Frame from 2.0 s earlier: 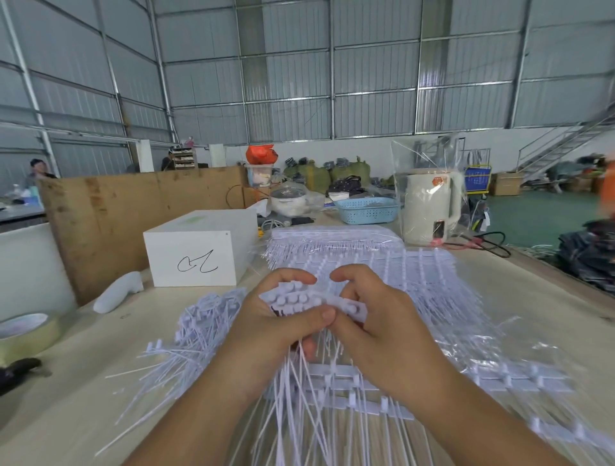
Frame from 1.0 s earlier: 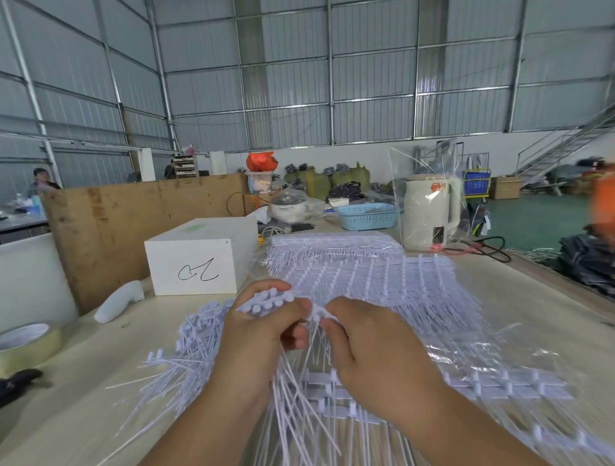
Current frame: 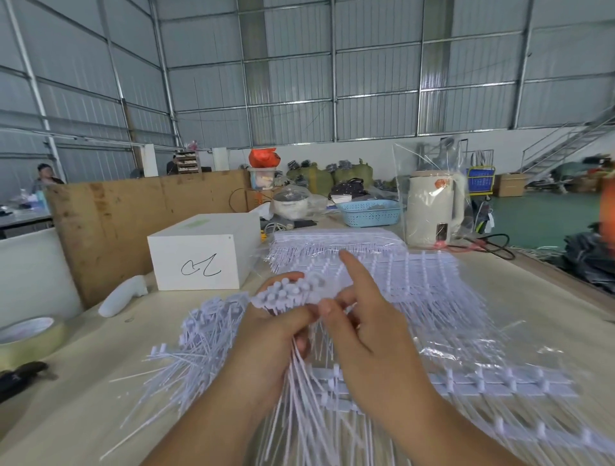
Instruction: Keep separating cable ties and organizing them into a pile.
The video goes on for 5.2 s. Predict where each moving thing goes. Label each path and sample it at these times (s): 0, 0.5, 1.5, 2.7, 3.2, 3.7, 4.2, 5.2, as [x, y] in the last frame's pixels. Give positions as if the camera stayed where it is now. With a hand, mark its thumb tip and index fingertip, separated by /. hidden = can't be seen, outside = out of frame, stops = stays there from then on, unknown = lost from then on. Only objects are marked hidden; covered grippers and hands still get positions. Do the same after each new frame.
bunch of white cable ties: [288, 307] [277, 304] [252, 285] [246, 316] hidden hidden hidden hidden
strip of joined white cable ties: [447, 378] [447, 378] [447, 378] [424, 375] [414, 351] [437, 351] [436, 357] [446, 370]
bunch of white cable ties: hidden hidden hidden hidden hidden [279, 378] [301, 372] [306, 363]
left hand: [325, 311]/[315, 280] [319, 299]/[292, 252] [253, 310]/[257, 326] [263, 305]/[244, 280] [314, 327]/[305, 345] [310, 314]/[301, 337] [303, 286]/[308, 326] [328, 329]/[326, 331]
right hand: [322, 304]/[335, 245] [273, 373]/[275, 314] [308, 357]/[296, 345] [324, 360]/[311, 341] [326, 348]/[320, 335] [317, 331]/[314, 320] [324, 309]/[327, 304] [313, 342]/[305, 301]

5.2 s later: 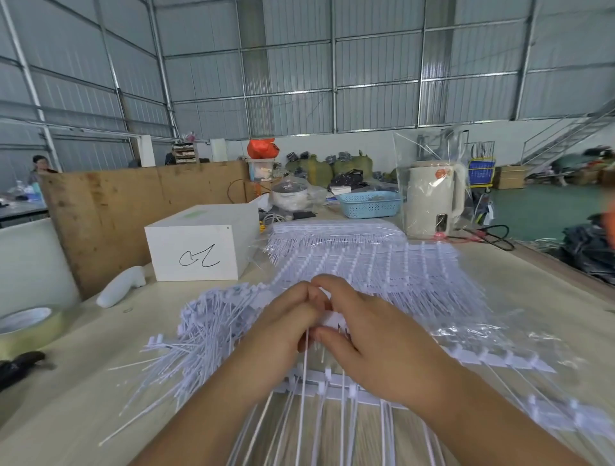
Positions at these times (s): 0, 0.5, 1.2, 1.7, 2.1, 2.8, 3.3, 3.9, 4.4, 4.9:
strip of joined white cable ties: [450, 354] [455, 329] [456, 318] [449, 341] [436, 331] [439, 335] [349, 321] [350, 281] [462, 369] [335, 315]
bunch of white cable ties: [305, 351] [283, 352] [270, 362] [288, 351] [279, 366] [279, 357] [279, 359] [242, 351] [291, 365] [271, 340]
left hand: [327, 317]/[325, 319] [320, 296]/[323, 301] [272, 289]/[272, 288] [321, 302]/[328, 298] [334, 318]/[331, 314] [330, 315]/[329, 312] [319, 306]/[319, 313] [255, 264]/[250, 266] [349, 317]/[336, 322] [300, 298]/[302, 297]
right hand: [312, 330]/[304, 289] [327, 313]/[352, 325] [339, 276]/[365, 301] [312, 314]/[319, 306] [309, 325]/[331, 318] [312, 323]/[342, 326] [321, 318]/[349, 335] [333, 276]/[345, 296] [311, 332]/[303, 289] [313, 315]/[328, 315]

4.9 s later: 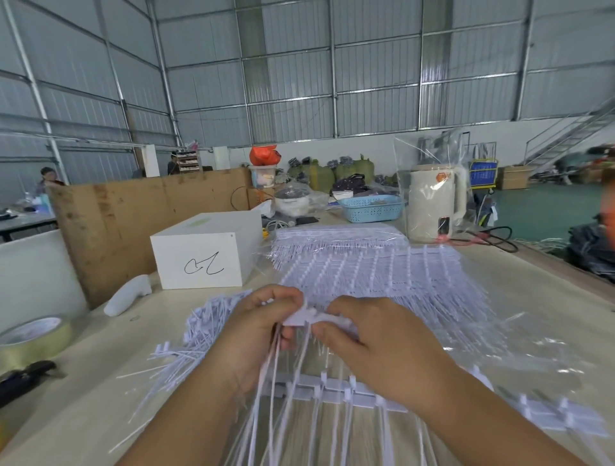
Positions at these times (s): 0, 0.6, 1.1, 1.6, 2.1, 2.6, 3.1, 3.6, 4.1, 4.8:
strip of joined white cable ties: [336, 321] [341, 336] [349, 297] [332, 327] [347, 337] [339, 318] [337, 325] [331, 316] [332, 314] [340, 324]
bunch of white cable ties: [275, 346] [285, 360] [263, 350] [294, 363] [298, 375] [289, 367] [273, 382] [284, 375] [274, 372] [285, 378]
left hand: [302, 304]/[304, 304] [325, 314]/[323, 326] [268, 271]/[274, 279] [318, 288]/[323, 325] [340, 326]/[334, 333] [310, 294]/[306, 311] [316, 304]/[311, 307] [309, 295]/[310, 298] [299, 297]/[299, 295] [333, 312]/[328, 308]
right hand: [315, 321]/[330, 321] [321, 343]/[341, 351] [332, 295]/[354, 317] [308, 331]/[332, 347] [309, 344]/[317, 315] [324, 318]/[316, 301] [319, 327]/[332, 338] [319, 315]/[338, 334] [313, 315]/[328, 328] [311, 323]/[318, 301]

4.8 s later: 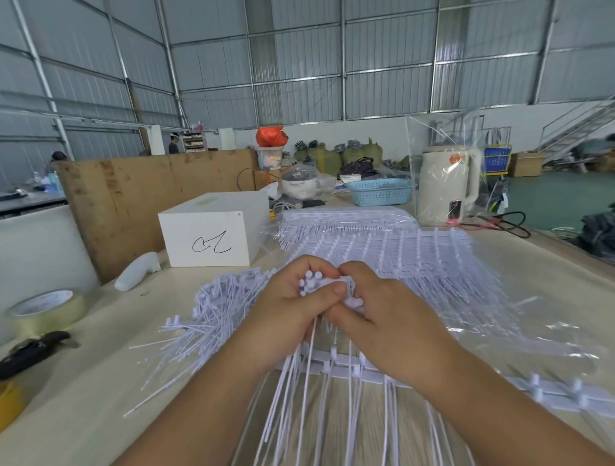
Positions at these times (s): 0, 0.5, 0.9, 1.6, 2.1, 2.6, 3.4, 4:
strip of joined white cable ties: [352, 300] [349, 297] [354, 266] [346, 299] [343, 296] [348, 297] [321, 292] [348, 295]
bunch of white cable ties: [296, 351] [286, 343] [284, 333] [307, 342] [295, 336] [301, 334] [268, 336] [313, 329]
left hand: [345, 287]/[339, 283] [330, 282]/[321, 278] [301, 272]/[279, 277] [338, 267]/[335, 282] [318, 285]/[313, 283] [335, 288]/[321, 277] [293, 272]/[279, 281] [335, 287]/[340, 270]
right hand: [323, 297]/[330, 277] [328, 296]/[357, 317] [331, 271]/[361, 283] [321, 297]/[326, 267] [326, 299]/[344, 310] [328, 298]/[339, 310] [312, 298]/[322, 306] [315, 301]/[321, 266]

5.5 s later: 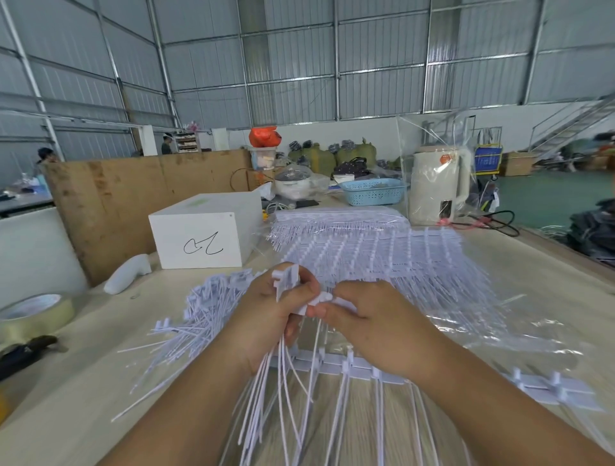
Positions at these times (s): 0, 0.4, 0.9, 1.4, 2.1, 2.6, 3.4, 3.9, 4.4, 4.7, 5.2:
strip of joined white cable ties: [334, 301] [322, 287] [332, 289] [342, 298] [327, 291] [345, 273] hidden hidden hidden hidden hidden
bunch of white cable ties: [277, 341] [261, 336] [291, 335] [291, 335] [268, 333] [309, 327] [326, 296] [325, 292] [338, 291] [311, 277] [230, 260]
left hand: [320, 285]/[312, 288] [288, 287]/[285, 284] [333, 268]/[323, 279] [337, 295]/[320, 285] [296, 284]/[295, 290] [348, 305]/[345, 295] [357, 319]/[333, 240] [344, 324]/[325, 233] [351, 323]/[356, 293] [346, 291]/[339, 282] [255, 241]/[243, 255]
right hand: [312, 305]/[345, 324] [310, 293]/[340, 306] [312, 292]/[311, 270] [319, 301]/[317, 262] [309, 290]/[334, 312] [328, 271]/[335, 288] [309, 283]/[353, 210] [317, 280]/[305, 264] [347, 263]/[336, 256] [322, 277]/[336, 231] [280, 391]/[278, 385]

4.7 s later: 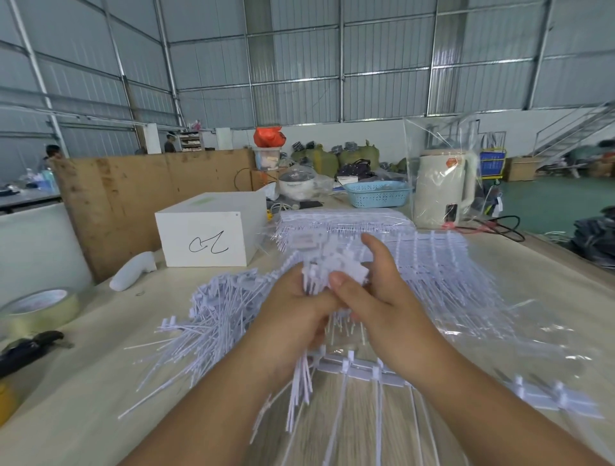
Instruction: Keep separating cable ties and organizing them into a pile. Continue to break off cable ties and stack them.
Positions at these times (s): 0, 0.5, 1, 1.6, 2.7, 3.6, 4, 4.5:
bunch of white cable ties: [322, 279] [241, 259] [261, 291] hidden hidden hidden hidden hidden
pile of loose white cable ties: [219, 317] [219, 317] [219, 317] [186, 314] stops
strip of joined white cable ties: [389, 373] [389, 373] [389, 373] [389, 373] [442, 373] [458, 355] [467, 344] [475, 328]
small bunch of white cable ties: hidden hidden hidden hidden hidden [303, 296] [288, 347] [282, 323]
left hand: [357, 293]/[350, 284] [265, 241]/[254, 255] [258, 305]/[251, 274] [239, 303]/[215, 280] [288, 302]/[277, 268] [319, 293]/[318, 306] [325, 282]/[309, 312] [265, 260]/[267, 280]
right hand: [335, 278]/[347, 232] [289, 392]/[286, 386] [308, 391]/[286, 376] [314, 377]/[287, 372] [328, 354]/[310, 343] [323, 325]/[337, 328] [324, 309]/[329, 309] [338, 281]/[363, 298]

